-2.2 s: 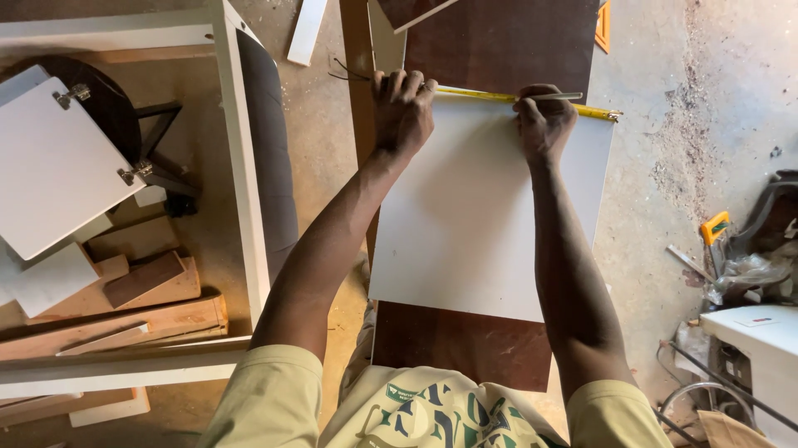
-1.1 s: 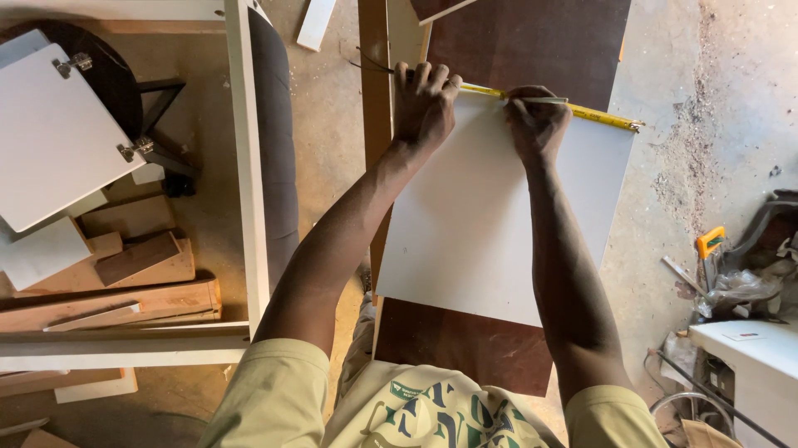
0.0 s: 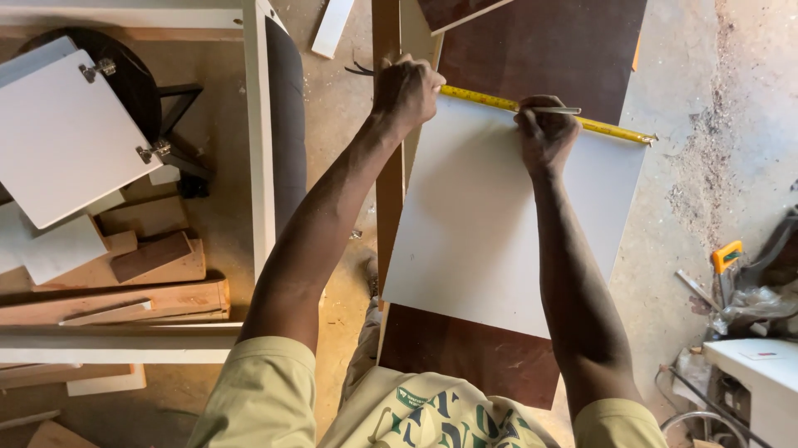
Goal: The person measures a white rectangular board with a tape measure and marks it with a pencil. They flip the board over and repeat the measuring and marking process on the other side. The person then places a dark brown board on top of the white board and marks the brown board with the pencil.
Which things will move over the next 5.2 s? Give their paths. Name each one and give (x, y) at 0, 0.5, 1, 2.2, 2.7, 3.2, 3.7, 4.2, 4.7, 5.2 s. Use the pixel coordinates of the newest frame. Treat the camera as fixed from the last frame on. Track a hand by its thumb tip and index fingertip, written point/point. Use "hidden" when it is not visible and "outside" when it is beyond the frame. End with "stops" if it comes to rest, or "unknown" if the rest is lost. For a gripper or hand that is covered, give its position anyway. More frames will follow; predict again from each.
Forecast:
yellow tape measure: (499, 102) (473, 95) (470, 96) (478, 100) (533, 114) (533, 114) (532, 113) (539, 115) (561, 56) (450, 170)
pencil: (551, 111) (518, 97) (516, 99) (527, 100) (486, 96) (485, 96) (486, 96) (501, 96) (504, 273) (522, 374)
left hand: (426, 89)/(431, 102) (413, 96)/(426, 104) (416, 97)/(430, 103) (419, 98)/(430, 104) (430, 94)/(439, 94) (441, 92)/(437, 96) (436, 92)/(438, 96) (430, 95)/(437, 99) (421, 85)/(422, 98) (376, 267)/(376, 269)
right hand: (522, 115)/(519, 108) (493, 104)/(488, 101) (490, 105)/(484, 105) (498, 100)/(492, 97) (460, 102)/(454, 103) (461, 104)/(453, 100) (461, 104)/(453, 96) (469, 99)/(467, 94) (485, 260)/(483, 256) (490, 358)/(532, 344)

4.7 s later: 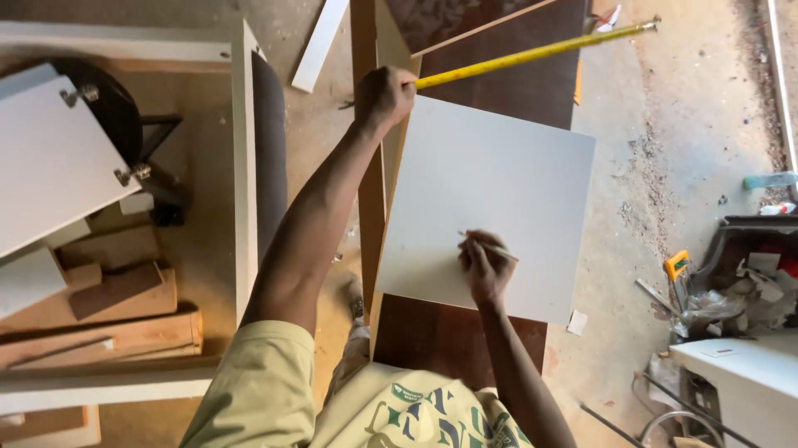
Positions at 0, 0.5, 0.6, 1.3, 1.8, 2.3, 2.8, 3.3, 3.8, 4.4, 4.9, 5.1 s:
yellow tape measure: (524, 57) (436, 158) (440, 174) (511, 149) (529, 211) (513, 204) (515, 207) (514, 206) (512, 206) (509, 206) (504, 206) (502, 205)
pencil: (490, 246) (513, 339) (518, 332) (562, 235) (634, 236) (637, 227) (625, 228) (635, 212) (630, 212) (624, 213) (604, 207) (604, 206)
white rectangular board: (484, 208) (491, 213) (493, 217) (527, 141) (533, 153) stops
left hand: (407, 84)/(409, 96) (371, 251)/(370, 255) (373, 268)/(373, 273) (412, 198)/(410, 192) (433, 214)/(427, 210) (425, 202)/(423, 199) stops
right hand: (472, 235)/(470, 232) (483, 330)/(520, 307) (500, 320)/(526, 298) (535, 235)/(568, 203) (626, 206)/(628, 207) (646, 212)/(625, 211) (601, 218)/(603, 208) (608, 217)/(604, 212) (606, 217)/(602, 213) (596, 217)/(592, 211) (579, 213)/(575, 210) (579, 211)/(575, 207)

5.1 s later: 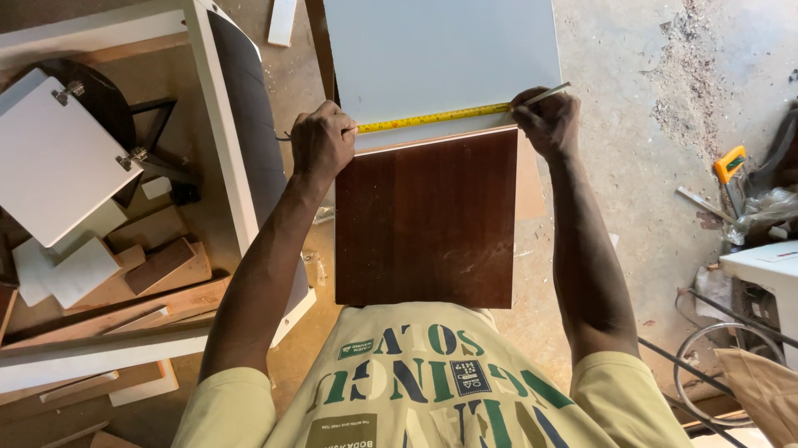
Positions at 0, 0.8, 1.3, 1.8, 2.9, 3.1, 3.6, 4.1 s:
yellow tape measure: (434, 118) (433, 118) (443, 116) (442, 117) (432, 118) (431, 118) (431, 118) (413, 122)
pencil: (545, 95) (546, 93) (515, 101) (514, 100) (485, 105) (484, 105) (484, 105) (451, 112)
right hand: (518, 108)/(513, 103) (514, 108)/(511, 103) (487, 113)/(483, 106) (486, 114)/(483, 109) (459, 117)/(455, 111) (457, 118)/(454, 113) (456, 118)/(454, 114) (427, 126)/(424, 123)

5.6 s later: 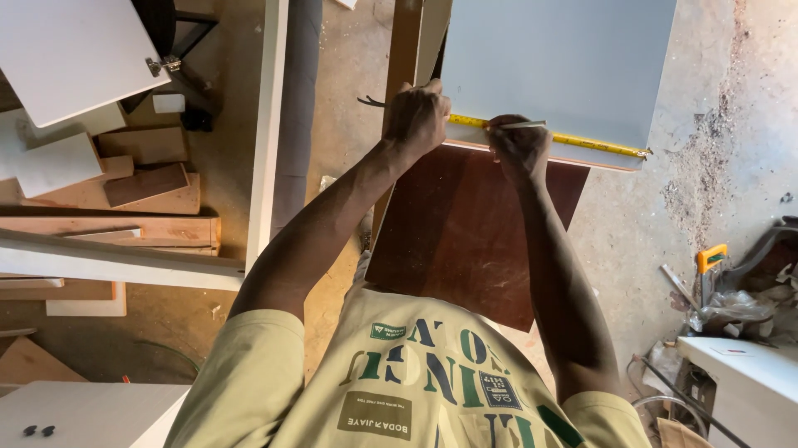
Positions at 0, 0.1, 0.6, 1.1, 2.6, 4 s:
yellow tape measure: (474, 122) (474, 121) (474, 123) (479, 123) (455, 120) (454, 121)
pencil: (520, 124) (522, 124) (521, 125) (527, 123) (495, 119) (491, 121)
left hand: (436, 112)/(436, 125) (436, 112)/(438, 124) (437, 113)/(437, 125) (428, 114)/(436, 120) (428, 118)/(425, 125) (419, 113)/(420, 129)
right hand: (490, 130)/(486, 131) (491, 130)/(487, 132) (490, 130)/(486, 132) (498, 133)/(492, 131) (466, 127)/(465, 121) (464, 126)/(461, 127)

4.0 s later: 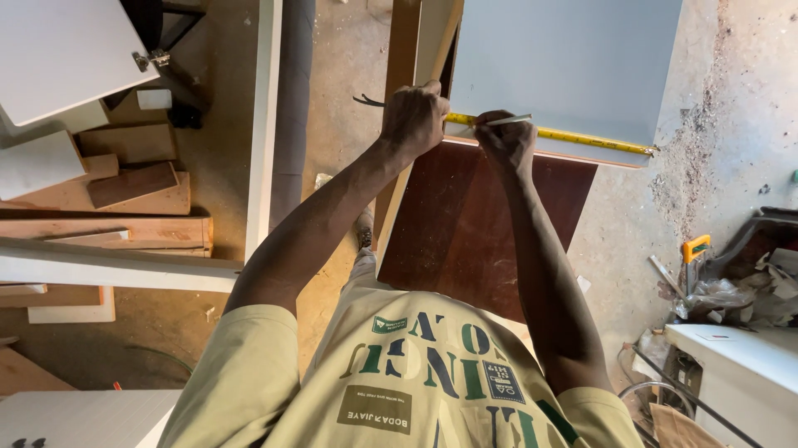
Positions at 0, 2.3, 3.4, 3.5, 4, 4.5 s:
yellow tape measure: (465, 119) (468, 255) stops
pencil: (506, 119) (579, 221) (643, 151) (637, 170) (603, 243) (575, 267)
white rectangular board: (561, 62) (561, 62) (569, 74) (570, 88) (553, 141) (526, 170)
narrow dark brown board: hidden outside (538, 59) (541, 63) (524, 113) (504, 155)
left hand: (430, 111)/(432, 128) outside (457, 113)/(431, 93) (454, 107)/(427, 86) (429, 164)/(403, 138) (449, 201)/(420, 151)
right hand: (479, 125)/(475, 126) (573, 210)/(578, 193) (635, 142)/(634, 154) (626, 149)/(631, 181) (592, 220)/(583, 240) (574, 251)/(584, 246)

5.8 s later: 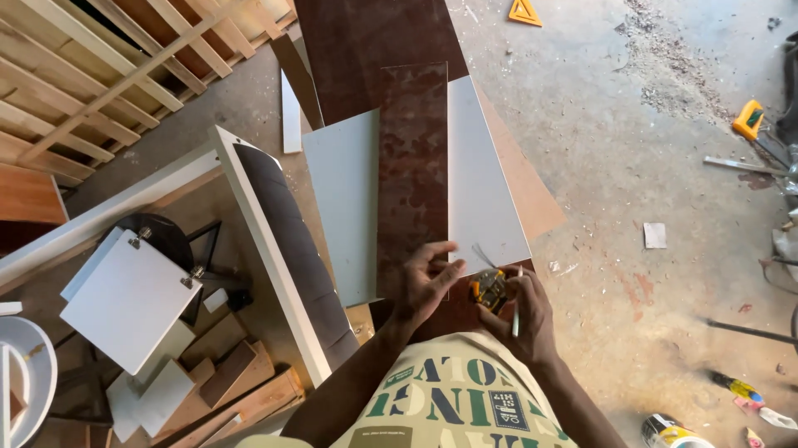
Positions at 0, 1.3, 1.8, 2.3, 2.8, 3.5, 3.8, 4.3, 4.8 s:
yellow tape measure: (489, 289) (338, 80) stops
pencil: (516, 311) (470, 303) (489, 316) (522, 309) (531, 301) (532, 299) (535, 298) (552, 294) (531, 224)
narrow dark brown board: (413, 180) (415, 185) (425, 199) (446, 187) (453, 180) (453, 178) (453, 179) (455, 178) (440, 177)
left hand: (464, 262)/(455, 243) (401, 147)/(373, 123) (424, 195)/(388, 157) (446, 182)/(403, 144) (449, 176)/(404, 140) (451, 173)/(406, 137) (450, 173)/(406, 138) (448, 174)/(406, 136) (451, 182)/(435, 147)
right hand: (472, 311)/(500, 297) (441, 283)/(438, 298) (460, 301)/(456, 313) (499, 285)/(490, 288) (508, 276)/(500, 268) (510, 275)/(500, 268) (511, 276)/(500, 266) (542, 266)/(515, 264) (517, 222)/(518, 215)

